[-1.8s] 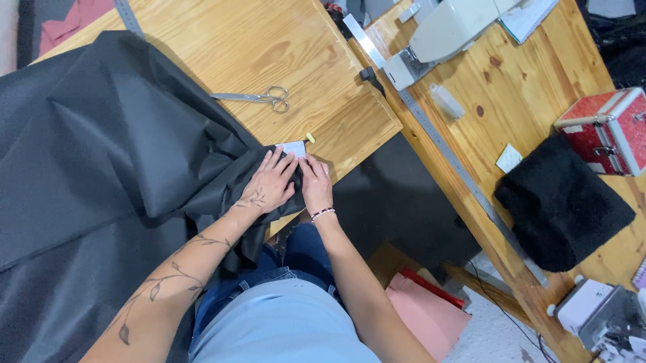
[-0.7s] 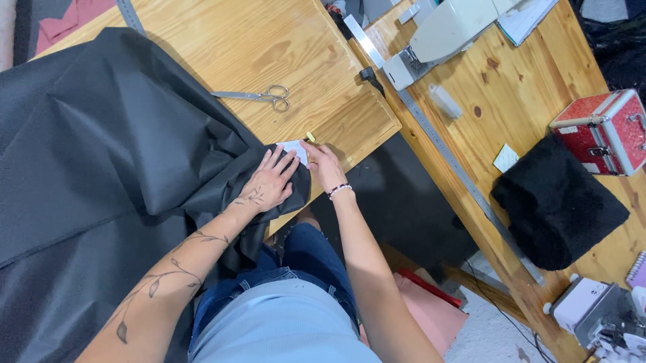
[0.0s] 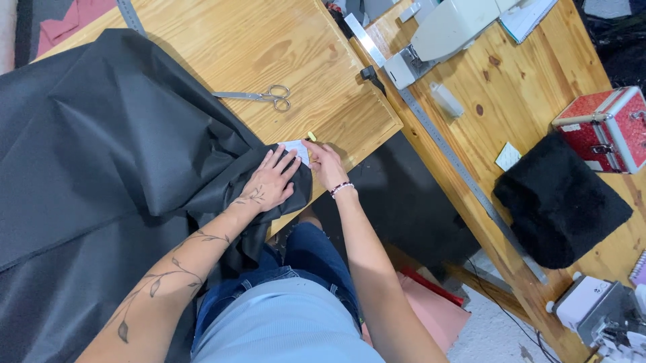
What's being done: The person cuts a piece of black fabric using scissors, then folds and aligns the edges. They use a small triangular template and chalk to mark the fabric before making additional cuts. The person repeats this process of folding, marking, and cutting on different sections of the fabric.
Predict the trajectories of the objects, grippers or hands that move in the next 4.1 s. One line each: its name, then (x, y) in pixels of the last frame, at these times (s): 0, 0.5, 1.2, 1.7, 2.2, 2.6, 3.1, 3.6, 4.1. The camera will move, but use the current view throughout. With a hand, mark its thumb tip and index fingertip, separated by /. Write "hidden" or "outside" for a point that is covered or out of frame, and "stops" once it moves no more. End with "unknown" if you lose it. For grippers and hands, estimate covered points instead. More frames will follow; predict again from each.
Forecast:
white triangular template: (298, 150) (299, 150) (303, 156) (302, 151) (293, 142) (294, 140) (294, 135) (298, 142) (299, 141)
yellow chalk: (312, 136) (312, 136) (312, 136) (312, 134) (297, 156) (295, 155) (284, 147) (311, 154) (300, 155)
left hand: (292, 185)/(300, 160) (292, 184)/(301, 159) (299, 142)/(295, 146) (295, 148)/(297, 147) (293, 147)/(297, 147) (292, 147)/(299, 146) stops
right hand: (309, 166)/(303, 142) (309, 165)/(302, 142) (308, 163)/(303, 141) (313, 140)/(316, 132) (298, 163)/(296, 154) (296, 162)/(294, 155) (285, 154)/(283, 148) (309, 162)/(311, 155) (299, 165)/(300, 158)

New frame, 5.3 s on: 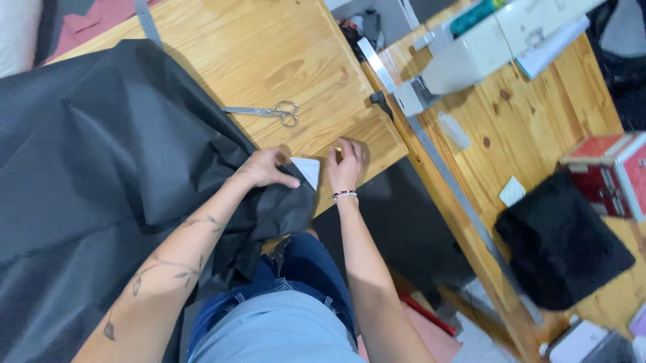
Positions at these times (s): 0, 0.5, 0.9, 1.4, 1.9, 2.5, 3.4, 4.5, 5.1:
large black fabric: (126, 187) (104, 211) (119, 216) (130, 222) (130, 223) (121, 224) stops
metal scissors: (268, 112) (271, 114) (322, 164) (321, 172) (319, 167) (318, 167) (315, 167) (316, 170) (310, 129)
yellow chalk: (338, 149) (346, 123) stops
left hand: (299, 187)/(287, 162) (266, 166)/(258, 164) (271, 174)/(265, 171) (279, 171)/(276, 168) (277, 170)/(273, 167) (281, 169)/(276, 167) (289, 170)/(281, 170) (294, 175)/(287, 172) (287, 194)/(282, 191)
right hand: (331, 148)/(336, 139) (290, 122)/(290, 112) (331, 192)/(333, 170) (336, 196)/(337, 180) (338, 195)/(339, 181) (337, 195)/(345, 179) (329, 195)/(335, 182) (323, 195)/(335, 183) (320, 151)/(326, 148)

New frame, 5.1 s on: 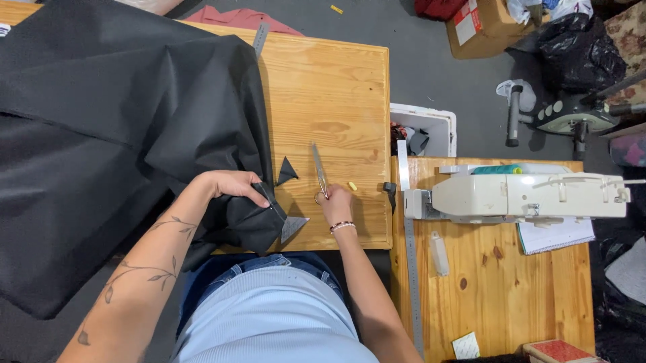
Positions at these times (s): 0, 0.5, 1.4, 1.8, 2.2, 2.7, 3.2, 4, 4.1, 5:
large black fabric: (126, 146) (120, 145) (141, 145) (132, 147) (137, 144) (153, 134) (153, 134) (153, 134) hidden hidden
white triangular template: (293, 226) (293, 226) (293, 226) (291, 214) (367, 194) (344, 203) (341, 223) hidden hidden outside
red case with metal trim: (560, 353) (560, 353) (560, 353) (560, 353) (560, 353) (560, 353) (560, 353) (560, 353) (560, 353) outside
left hand: (269, 209)/(267, 205) (267, 206)/(266, 200) (266, 204)/(262, 198) (241, 175)/(236, 161) (247, 155)/(245, 125) (291, 209)/(300, 192) (286, 249)/(295, 244) (449, 344)/(462, 340) outside outside
right hand: (318, 198)/(324, 199) (277, 178)/(290, 158) (315, 203)/(316, 192) (293, 221)/(292, 210) (375, 190)/(372, 190) (343, 186)/(351, 185) (338, 203)/(333, 205) (517, 356)/(510, 351) outside outside

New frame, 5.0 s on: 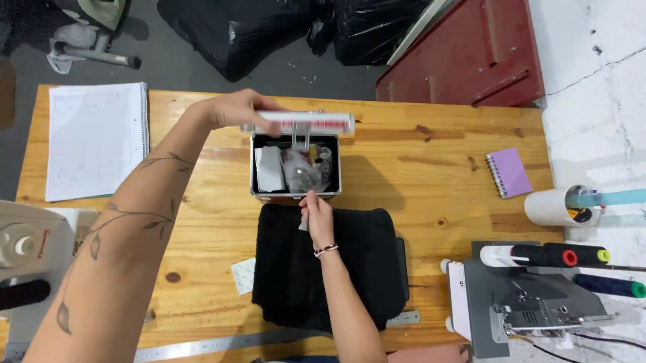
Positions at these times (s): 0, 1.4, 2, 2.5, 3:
white triangular template: (304, 224) (338, 145) hidden hidden hidden
red case with metal trim: (297, 156) (332, 121) (336, 128) (330, 135) (329, 136)
small white patterned card: (243, 275) (261, 197) hidden hidden hidden
left hand: (287, 132)/(289, 116) (325, 82)/(328, 76) (323, 123)/(330, 95) (309, 168)/(317, 147) (315, 168)/(316, 146)
right hand: (312, 192)/(302, 206) (265, 203)/(259, 200) (333, 135)/(321, 144) (320, 180)/(310, 187) (318, 175)/(310, 181)

